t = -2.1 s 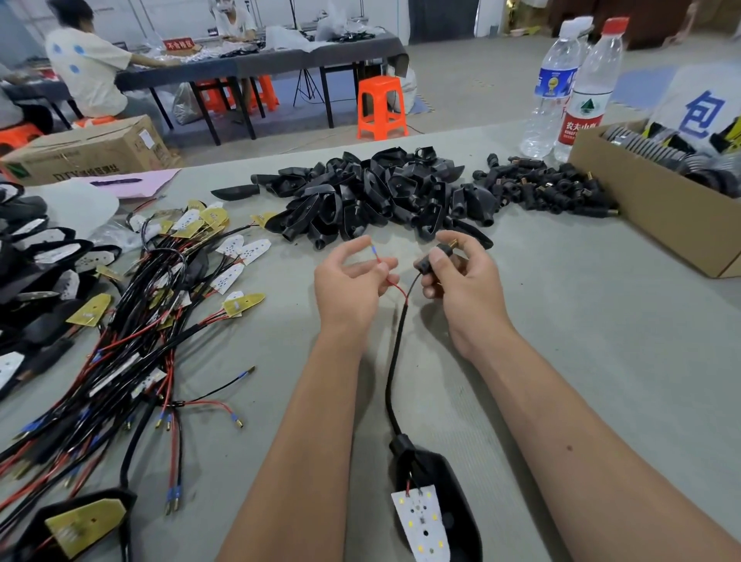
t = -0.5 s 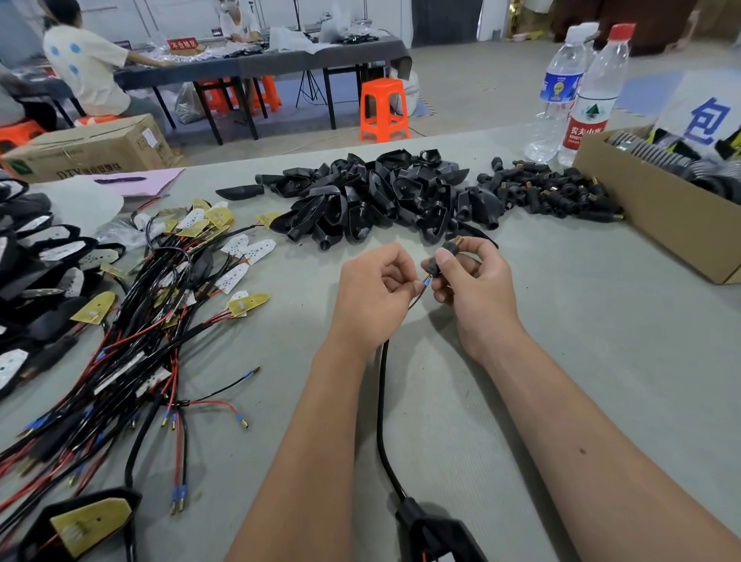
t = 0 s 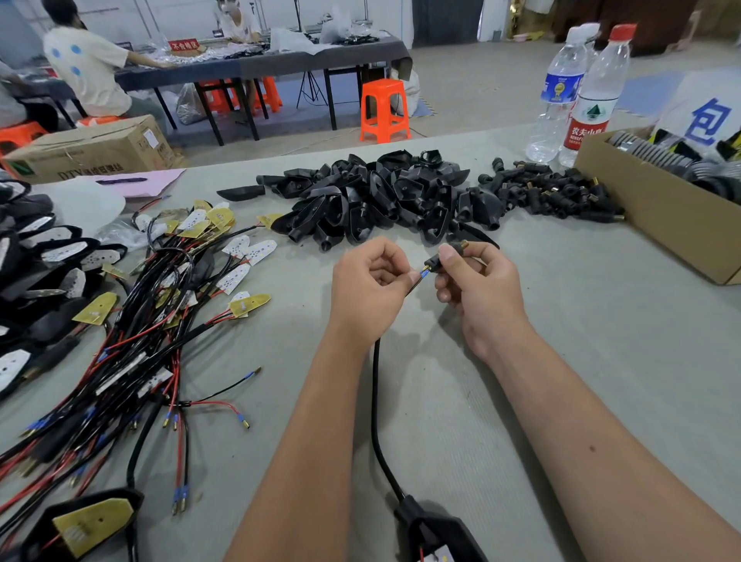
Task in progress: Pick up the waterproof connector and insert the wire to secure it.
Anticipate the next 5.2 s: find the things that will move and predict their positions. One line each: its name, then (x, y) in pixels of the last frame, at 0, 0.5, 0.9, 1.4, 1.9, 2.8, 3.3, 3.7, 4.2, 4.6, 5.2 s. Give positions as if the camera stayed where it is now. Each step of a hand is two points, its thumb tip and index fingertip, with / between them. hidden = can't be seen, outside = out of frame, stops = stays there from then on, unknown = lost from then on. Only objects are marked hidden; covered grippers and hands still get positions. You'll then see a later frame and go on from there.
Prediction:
black cylindrical connector: (445, 256) (449, 262) (443, 251) (456, 251) (448, 253) (435, 258) (464, 250) (460, 249) stops
black mirror housing with white LED board and cable: (440, 542) (440, 540) (438, 542) (437, 533) (438, 536) (437, 537) (439, 526) (437, 515) (435, 506) (437, 510) (436, 515)
left hand: (415, 277)/(404, 277) (414, 280)/(412, 281) (415, 278)/(407, 272) (406, 275)/(386, 263) (416, 283)/(417, 276) (403, 264)/(369, 259) (413, 274)/(398, 266) (407, 277)/(387, 265) (403, 272)/(381, 259) (408, 275)/(382, 263) (407, 278)/(386, 266)
right hand: (440, 250)/(452, 251) (443, 251)/(461, 258) (443, 250)/(446, 242) (462, 244)/(468, 241) (451, 245)/(451, 246) (438, 249)/(449, 252) (464, 243)/(470, 243) (464, 234)/(462, 242) (460, 242)/(463, 246) stops

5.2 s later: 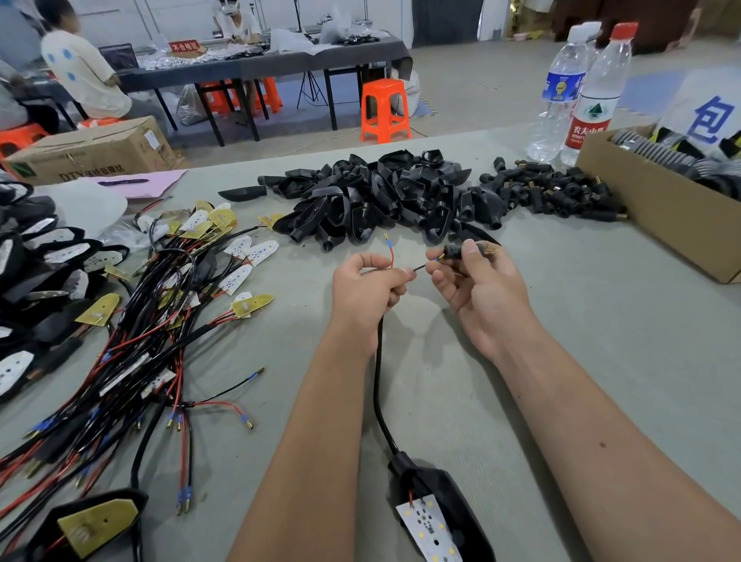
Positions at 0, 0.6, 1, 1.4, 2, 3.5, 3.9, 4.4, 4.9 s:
black cylindrical connector: (460, 250) (444, 255) (453, 249) (448, 249) (475, 249) (453, 254) (459, 254) (465, 245) (460, 251)
black mirror housing with white LED board and cable: (440, 516) (438, 516) (435, 510) (442, 506) (446, 506) (476, 530) (477, 528) (473, 513) (469, 518)
left hand: (409, 278)/(388, 266) (414, 271)/(391, 261) (419, 269)/(394, 265) (417, 254)/(394, 261) (423, 279)/(426, 262) (422, 278)/(427, 282) (436, 264)/(438, 272) (417, 264)/(422, 265) (435, 270)/(438, 274)
right hand: (467, 242)/(462, 242) (445, 249)/(441, 251) (457, 242)/(450, 241) (448, 243)/(442, 239) (477, 239)/(468, 238) (454, 239)/(444, 255) (463, 239)/(450, 244) (469, 240)/(461, 231) (460, 241)/(451, 246)

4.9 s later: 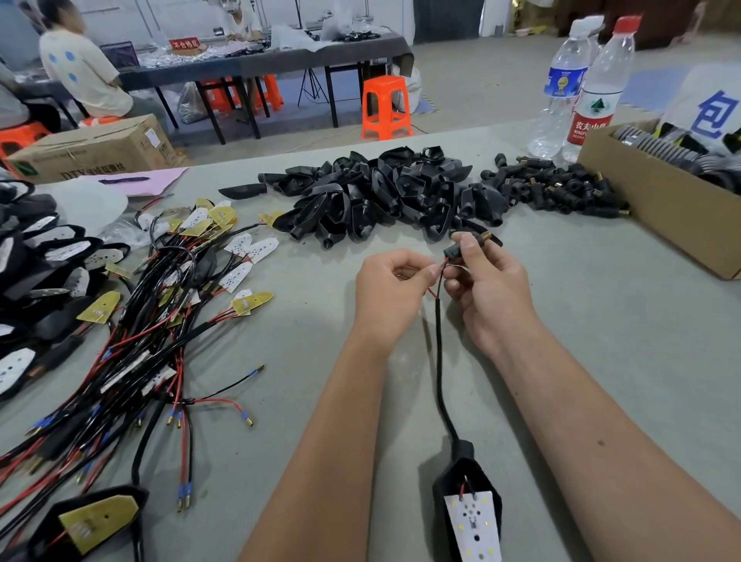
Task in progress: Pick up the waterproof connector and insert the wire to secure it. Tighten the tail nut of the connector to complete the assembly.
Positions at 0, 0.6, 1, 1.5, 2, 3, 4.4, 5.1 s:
black cylindrical connector: (460, 248) (465, 247) (463, 247) (465, 245) (453, 250) (461, 247) (462, 269) (432, 272)
black mirror housing with white LED board and cable: (469, 515) (470, 503) (462, 485) (397, 476) (398, 485) (407, 487) (380, 470) (380, 435)
left hand: (435, 267)/(438, 270) (440, 267)/(442, 272) (427, 279)/(437, 272) (426, 260)/(434, 255) (425, 262)/(430, 266) (440, 278)/(439, 277) (438, 300)/(435, 299) (439, 291)/(441, 295)
right hand: (461, 238)/(451, 242) (467, 237)/(458, 238) (463, 238)/(455, 242) (467, 236)/(458, 237) (451, 241)/(443, 243) (460, 239)/(454, 244) (495, 234)/(473, 244) (475, 231)/(457, 248)

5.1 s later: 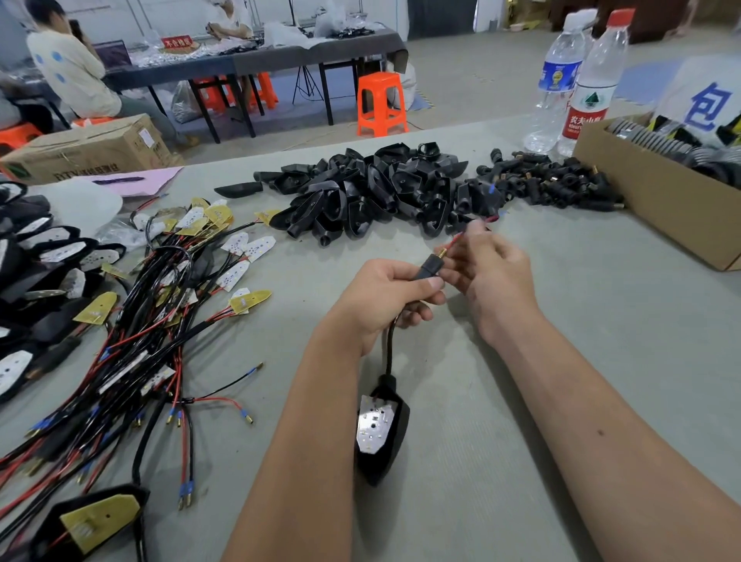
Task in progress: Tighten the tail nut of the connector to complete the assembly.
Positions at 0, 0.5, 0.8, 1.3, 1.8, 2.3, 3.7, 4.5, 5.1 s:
black cylindrical connector: (430, 268) (427, 271) (425, 271) (426, 266) (428, 258) (416, 256) (416, 270) stops
black mirror housing with white LED board and cable: (380, 431) (370, 369) (366, 355) (365, 332) (364, 293) (357, 285) (379, 290) (378, 283) (381, 291)
left hand: (437, 287)/(439, 290) (427, 288)/(429, 299) (422, 289)/(424, 295) (392, 315)/(386, 295) (383, 291)/(387, 269) (372, 279)/(377, 259) (402, 286)/(400, 271) (402, 277)/(395, 266) (412, 283)/(395, 260)
right hand: (471, 226)/(453, 244) (473, 232)/(465, 242) (473, 233)/(465, 241) (479, 229)/(473, 238) (446, 242)/(463, 240) (457, 236)/(461, 235) (434, 248)/(461, 241) (434, 250)/(445, 244) (418, 261)/(426, 258)

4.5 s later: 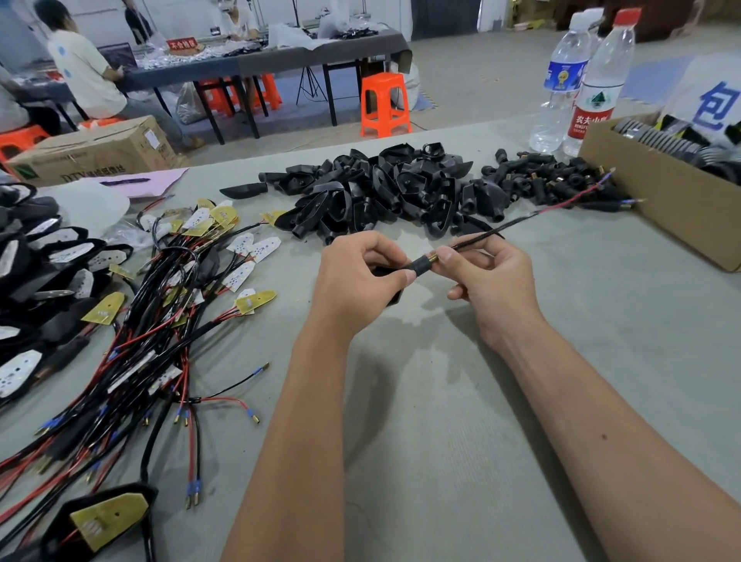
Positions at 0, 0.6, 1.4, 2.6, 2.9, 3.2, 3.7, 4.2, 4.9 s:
black cylindrical connector: (419, 265) (419, 270) (435, 251) (429, 250) (424, 252) (413, 254) (403, 259) (231, 308) outside
black mirror housing with white LED board and cable: (383, 284) (386, 291) (393, 261) (385, 262) (378, 262) (369, 264) (360, 264) (194, 261) (22, 331)
left hand: (407, 277)/(401, 267) (417, 283)/(400, 261) (376, 264)/(371, 263) (376, 255)/(363, 259) (369, 258)/(357, 260) (359, 258)/(347, 260) (352, 258)/(339, 258) (193, 253)/(205, 271) outside
right hand: (440, 250)/(450, 245) (424, 262)/(431, 258) (458, 241)/(456, 242) (459, 236)/(456, 236) (453, 237)/(445, 242) (459, 235)/(457, 243) (434, 242)/(439, 283) (243, 280)/(263, 310) (30, 351)/(47, 329)

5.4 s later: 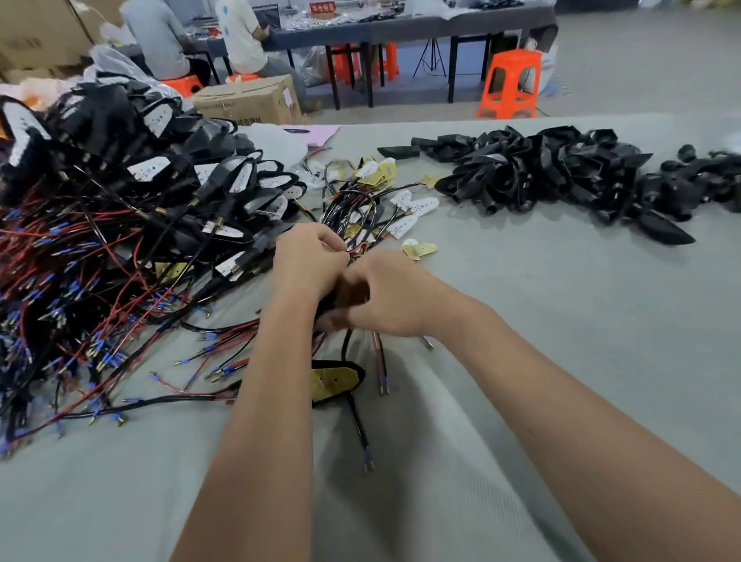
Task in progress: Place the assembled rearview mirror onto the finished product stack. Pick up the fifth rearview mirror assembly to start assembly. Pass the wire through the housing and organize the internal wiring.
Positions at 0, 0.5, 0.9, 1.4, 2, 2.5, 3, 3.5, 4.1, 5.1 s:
black cylindrical connector: (231, 271) (218, 286) (218, 286) hidden hidden hidden hidden hidden hidden hidden
red and black cable with LED board: (345, 284) (393, 259) (478, 231) (641, 217) outside outside outside (732, 231) (689, 244) (623, 252)
empty black mirror housing: (663, 228) (663, 228) (663, 228) (660, 228) (656, 228) (629, 264) (617, 263) (603, 275) (587, 268) (677, 259)
left hand: (339, 260)/(347, 253) (380, 266)/(389, 264) (450, 244)/(437, 251) (617, 226)/(626, 221) (642, 254)/(675, 229) (657, 285)/(652, 240) (614, 285)/(602, 260) (581, 287)/(592, 270) (557, 271)/(553, 264) (514, 261)/(502, 252)
right hand: (326, 318)/(359, 314) (398, 264)/(396, 262) (498, 227)/(498, 217) (692, 215)/(689, 230) outside/(737, 260) (719, 260)/outside (678, 264)/(717, 257) (643, 266)/(684, 255) (598, 261)/(625, 256) (680, 238)/(664, 242)

